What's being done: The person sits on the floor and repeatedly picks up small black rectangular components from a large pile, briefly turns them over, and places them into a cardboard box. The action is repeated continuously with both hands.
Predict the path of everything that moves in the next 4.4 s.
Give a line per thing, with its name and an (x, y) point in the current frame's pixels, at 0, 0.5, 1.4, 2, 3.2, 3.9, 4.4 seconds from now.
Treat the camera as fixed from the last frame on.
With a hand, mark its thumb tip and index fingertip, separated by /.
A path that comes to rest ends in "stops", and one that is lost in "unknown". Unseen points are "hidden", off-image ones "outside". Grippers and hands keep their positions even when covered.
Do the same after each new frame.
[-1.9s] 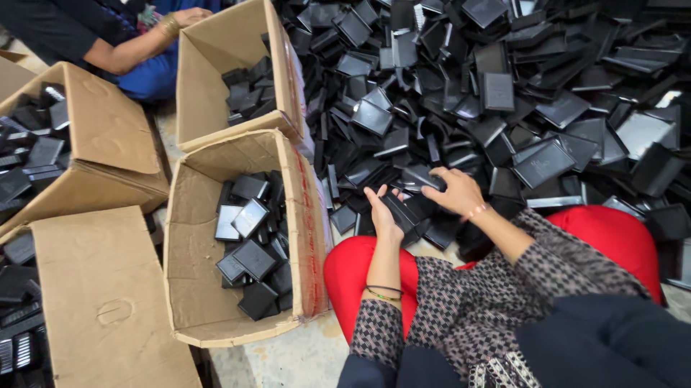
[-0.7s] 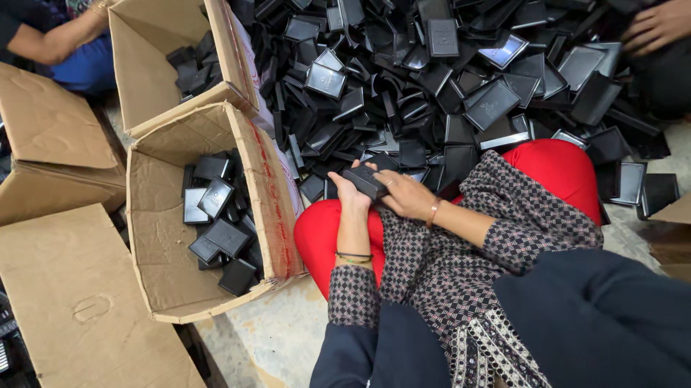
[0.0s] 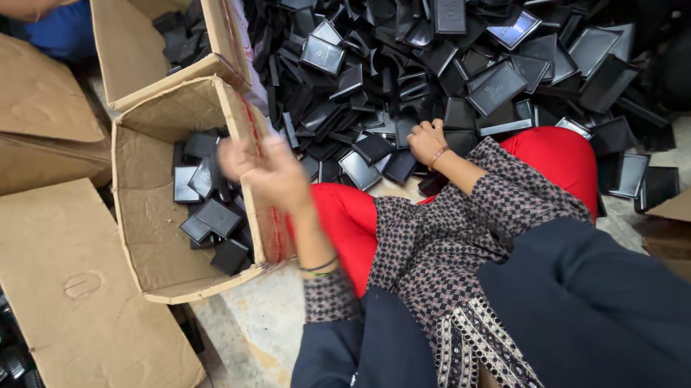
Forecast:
black plastic case: (290, 173) (197, 178) stops
black plastic case: hidden (373, 149) (357, 151) (376, 154) (374, 163) stops
black ribbed case half: hidden hidden (376, 128) (393, 124) (381, 142) (378, 152) hidden
left hand: (272, 140)/(244, 141) (364, 126)/(359, 126) (317, 122)/(344, 120) (336, 124)/(370, 119) (334, 135)/(367, 128) (325, 141)/(365, 134) (324, 144)/(368, 133)
right hand: (406, 146)/(408, 138) (395, 143)/(394, 134) (384, 142)/(380, 114) (400, 140)/(402, 123) (386, 162)/(387, 142) (381, 173)/(382, 153) (381, 196)/(380, 161)

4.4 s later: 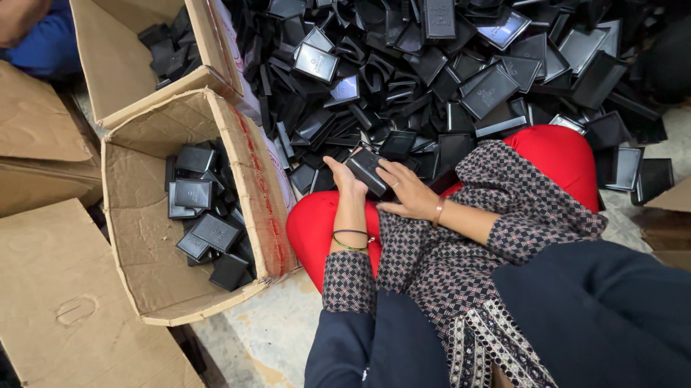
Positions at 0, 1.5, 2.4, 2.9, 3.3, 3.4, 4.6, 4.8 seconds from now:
black plastic case: (369, 172) (331, 169) (355, 156) (146, 182) (183, 223) stops
black ribbed plastic tray: hidden hidden hidden hidden hidden hidden (290, 77) (330, 77)
left hand: (321, 152)/(364, 139) (303, 145)/(300, 139) (346, 143)/(334, 128) (174, 158)/(98, 185) (251, 213)/(207, 220) (260, 219)/(229, 228) (263, 180)/(242, 175) (287, 80)/(263, 69)
right hand: (382, 202)/(379, 167) (382, 174)/(358, 160) (368, 161)/(361, 152) (326, 152)/(314, 138) (348, 165)/(340, 145) (350, 159)/(345, 135) (310, 83)/(291, 66) (349, 81)/(336, 67)

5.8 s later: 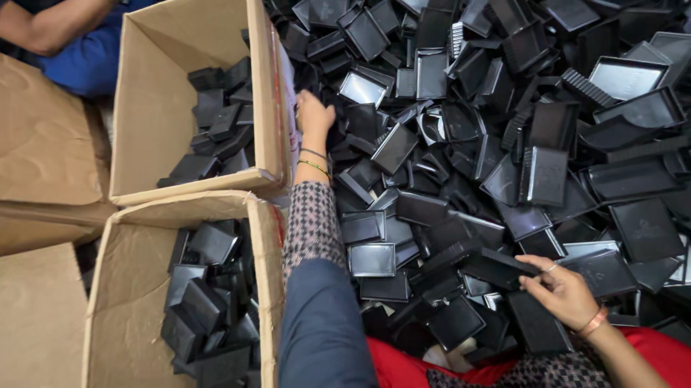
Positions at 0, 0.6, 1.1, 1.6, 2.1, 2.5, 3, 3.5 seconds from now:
black ribbed plastic tray: (499, 268) (497, 265) (430, 246) (427, 261) (413, 247) (408, 241) (411, 228) (409, 228)
left hand: (335, 98)/(307, 84) (408, 191)/(404, 177) (411, 238)/(420, 215) (406, 217)/(438, 223) (390, 209)/(425, 213) (372, 210)/(418, 206) (402, 216)/(409, 193) (402, 215)/(406, 196)
right hand: (522, 281)/(519, 256) (519, 279)/(516, 255) (504, 173)/(510, 154) (452, 50)/outside (513, 102)/(528, 65) (557, 236)/(556, 193) (543, 105)/(558, 49) (486, 86)/(516, 60)

